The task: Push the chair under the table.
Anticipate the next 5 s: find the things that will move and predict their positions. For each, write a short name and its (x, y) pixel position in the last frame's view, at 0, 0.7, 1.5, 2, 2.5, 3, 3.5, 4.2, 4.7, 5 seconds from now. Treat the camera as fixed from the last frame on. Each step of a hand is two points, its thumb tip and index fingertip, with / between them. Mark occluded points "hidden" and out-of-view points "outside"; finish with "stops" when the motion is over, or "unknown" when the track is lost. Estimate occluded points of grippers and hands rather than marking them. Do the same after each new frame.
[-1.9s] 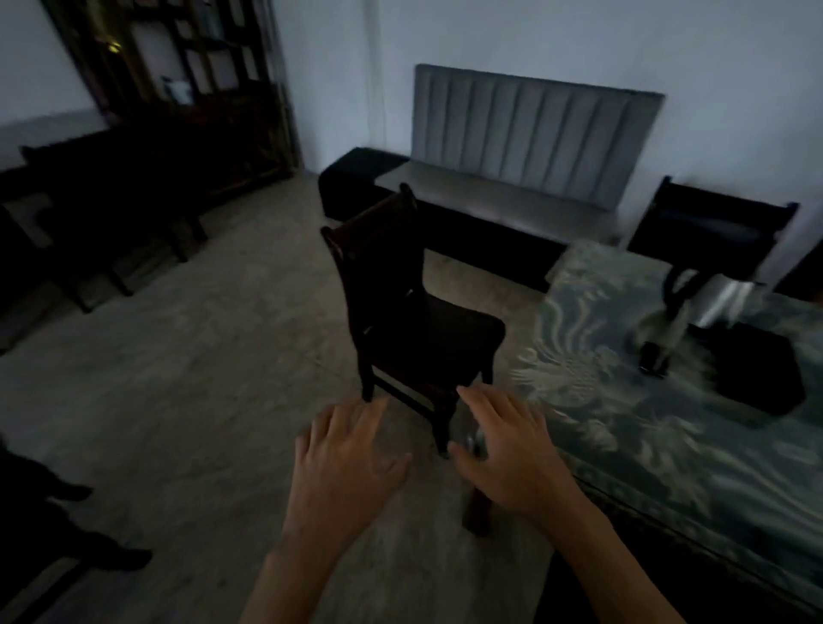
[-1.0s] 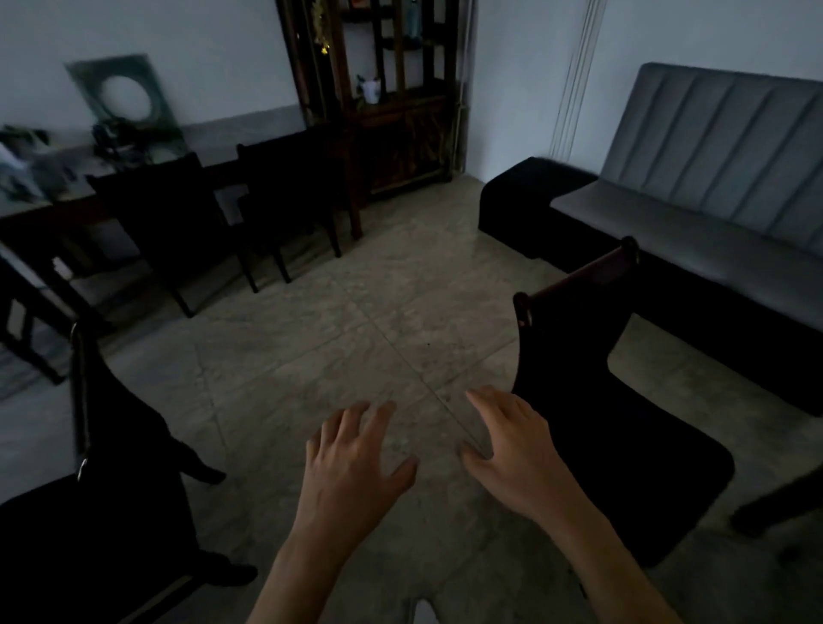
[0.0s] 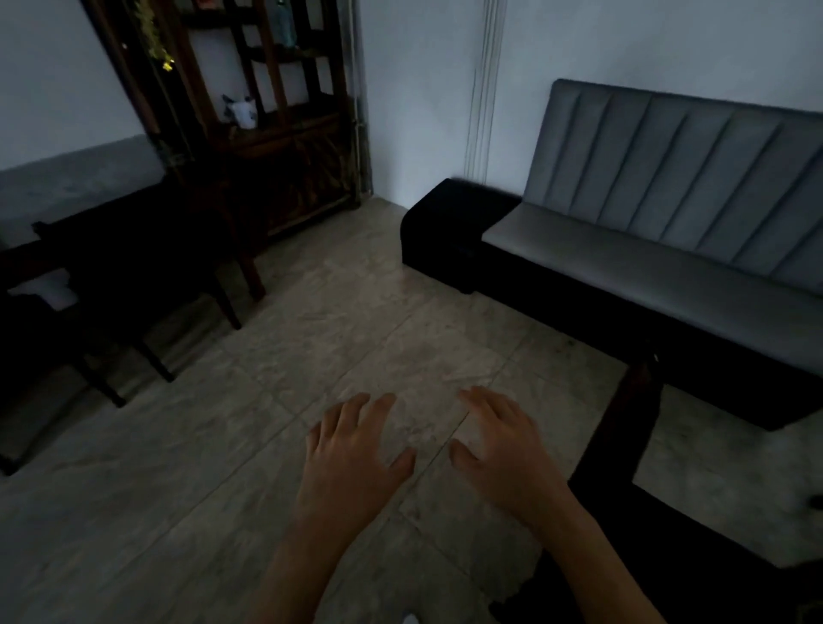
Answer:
dark wooden chair: (649, 528) (649, 528) (649, 528) (649, 528) (649, 528) (632, 545) (629, 553) (633, 560) (669, 587) (695, 607)
left hand: (414, 447)/(391, 393) (479, 280)/(471, 254) (704, 296)/(734, 287) (742, 352)/(813, 355) (668, 361)/(661, 372) (655, 382)/(636, 398) (654, 393)/(648, 408) (650, 406)/(651, 416) (688, 426)/(687, 437) (719, 441)/(713, 450)
right hand: (449, 437)/(460, 386) (501, 292)/(517, 271) (721, 336)/(773, 343) (726, 410)/(790, 448) (628, 406)/(621, 393) (616, 479)/(608, 480) (610, 484)/(607, 492) (614, 493)/(609, 512) (660, 525)/(655, 542) (697, 550)/(691, 564)

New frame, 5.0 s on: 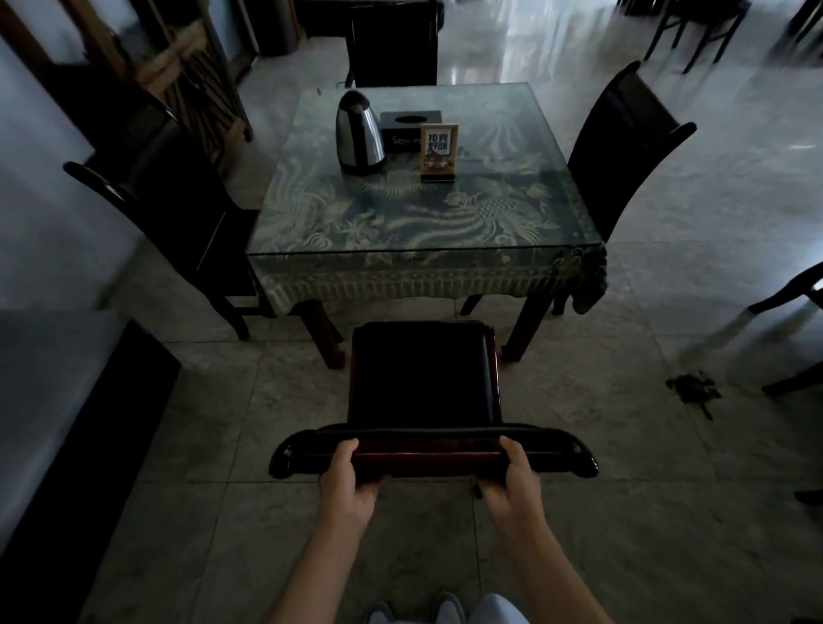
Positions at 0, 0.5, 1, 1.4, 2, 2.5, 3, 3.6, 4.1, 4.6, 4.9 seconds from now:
dark wooden chair: (427, 409) (432, 366) (429, 325) (429, 302) (426, 287) (423, 284) (426, 286) (430, 282) (430, 369) stops
left hand: (362, 440)/(360, 439) (367, 397)/(365, 399) (374, 353)/(370, 356) (378, 326)/(375, 331) (381, 303)/(376, 309) (382, 301)/(377, 308) (381, 300)/(377, 306) (389, 314)/(388, 331) (417, 270)/(401, 252) (435, 254)/(413, 219) (423, 256)/(401, 227)
right hand: (495, 441)/(494, 440) (492, 400)/(494, 401) (490, 353)/(491, 357) (487, 326)/(490, 332) (485, 303)/(491, 305) (485, 300)/(487, 303) (485, 301)/(487, 306) (472, 314)/(471, 330) (464, 281)/(471, 271) (469, 253)/(476, 220) (455, 254)/(459, 221)

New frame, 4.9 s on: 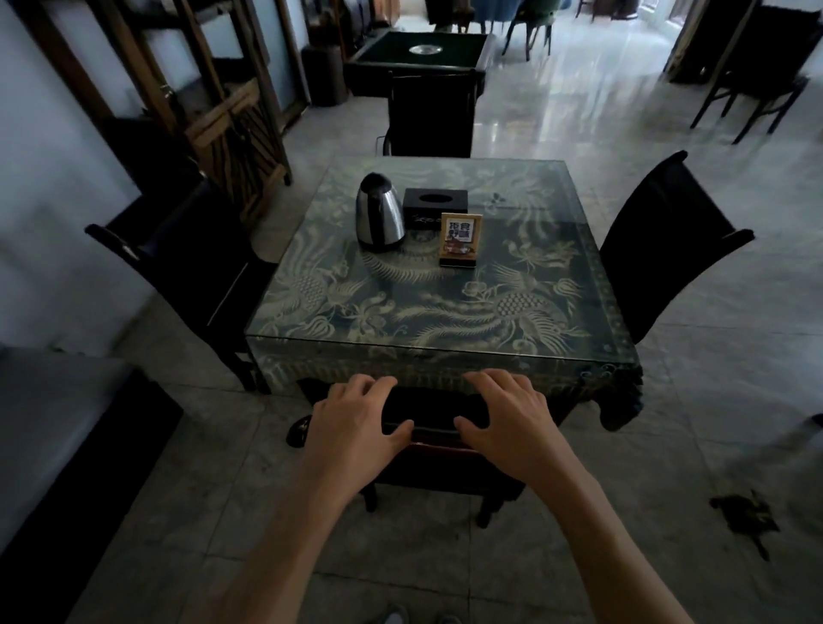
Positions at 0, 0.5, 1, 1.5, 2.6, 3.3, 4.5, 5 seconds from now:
left hand: (413, 415)/(392, 371) (265, 377)/(249, 350) (63, 330)/(50, 306) (21, 261)/(11, 247) (110, 148)/(114, 136) (182, 157)/(200, 149) (152, 157)/(175, 150) (151, 155)/(161, 158)
right hand: (453, 416)/(463, 368) (296, 373)/(302, 328) (97, 317)/(108, 281) (57, 256)/(65, 228) (117, 156)/(138, 142) (178, 165)/(205, 160) (136, 173)/(153, 176) (124, 174)/(134, 176)

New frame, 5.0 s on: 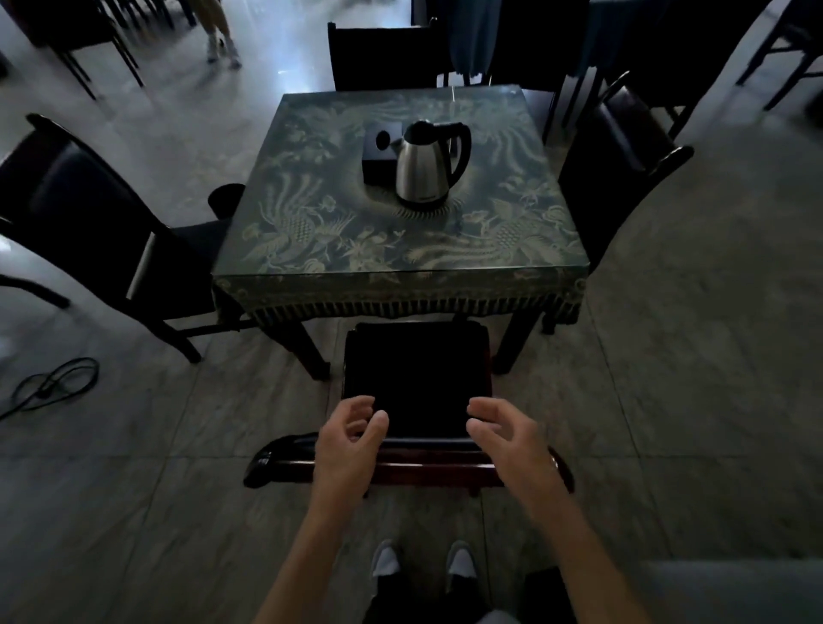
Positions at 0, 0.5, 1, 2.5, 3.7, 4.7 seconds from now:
dark wooden chair: (414, 418) (414, 418) (415, 412) (421, 373) (416, 357) (416, 371)
left hand: (383, 413)/(378, 401) (341, 456)/(365, 469) (358, 444)/(359, 445) (374, 376)/(371, 377) (373, 347)/(366, 352) (389, 359)/(378, 335)
right hand: (468, 421)/(467, 403) (465, 467)/(451, 477) (461, 447)/(464, 441) (466, 376)/(474, 374) (459, 342)/(464, 342) (429, 366)/(436, 333)

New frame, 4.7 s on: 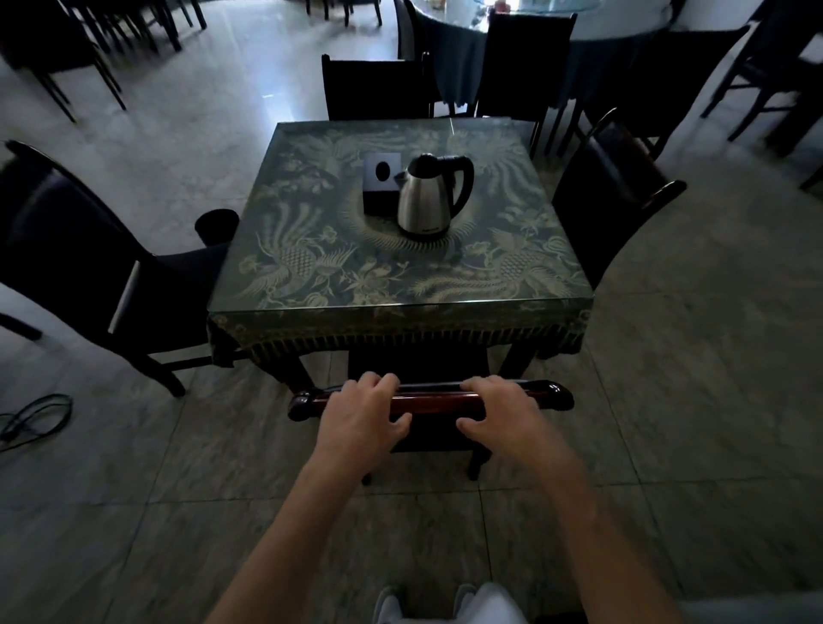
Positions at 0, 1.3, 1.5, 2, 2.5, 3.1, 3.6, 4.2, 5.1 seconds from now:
left hand: (412, 410)/(399, 384) (213, 408)/(184, 364) (146, 406)/(115, 367) (18, 343)/outside outside outside outside outside outside
right hand: (454, 416)/(458, 379) (249, 396)/(253, 339) (182, 390)/(184, 336) (48, 326)/(46, 288) outside outside outside outside outside

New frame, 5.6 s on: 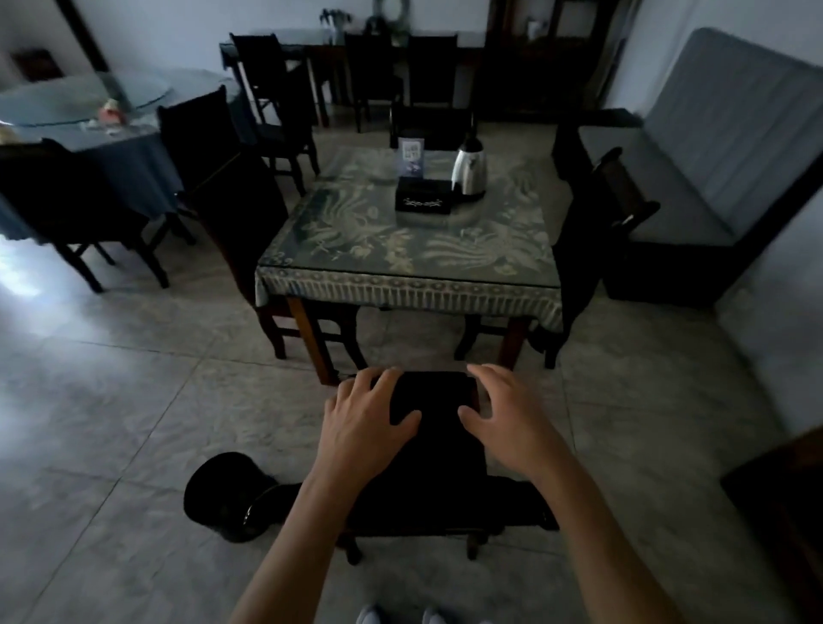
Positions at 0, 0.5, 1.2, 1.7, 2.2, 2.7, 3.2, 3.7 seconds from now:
dark wooden chair: (424, 476) (424, 476) (410, 466) (401, 457) (395, 454) (398, 428) (401, 390) (405, 366)
left hand: (419, 408)/(397, 363) (349, 498)/(358, 508) (338, 498)/(345, 499) (317, 476)/(316, 481) (304, 463)/(301, 464) (318, 419)/(315, 420) (328, 370)/(329, 375) (342, 331)/(342, 337)
right hand: (458, 403)/(469, 360) (454, 513)/(445, 525) (473, 490)/(476, 491) (449, 486)/(457, 486) (434, 484)/(443, 481) (437, 436)/(445, 436) (432, 384)/(439, 388) (436, 340)/(444, 348)

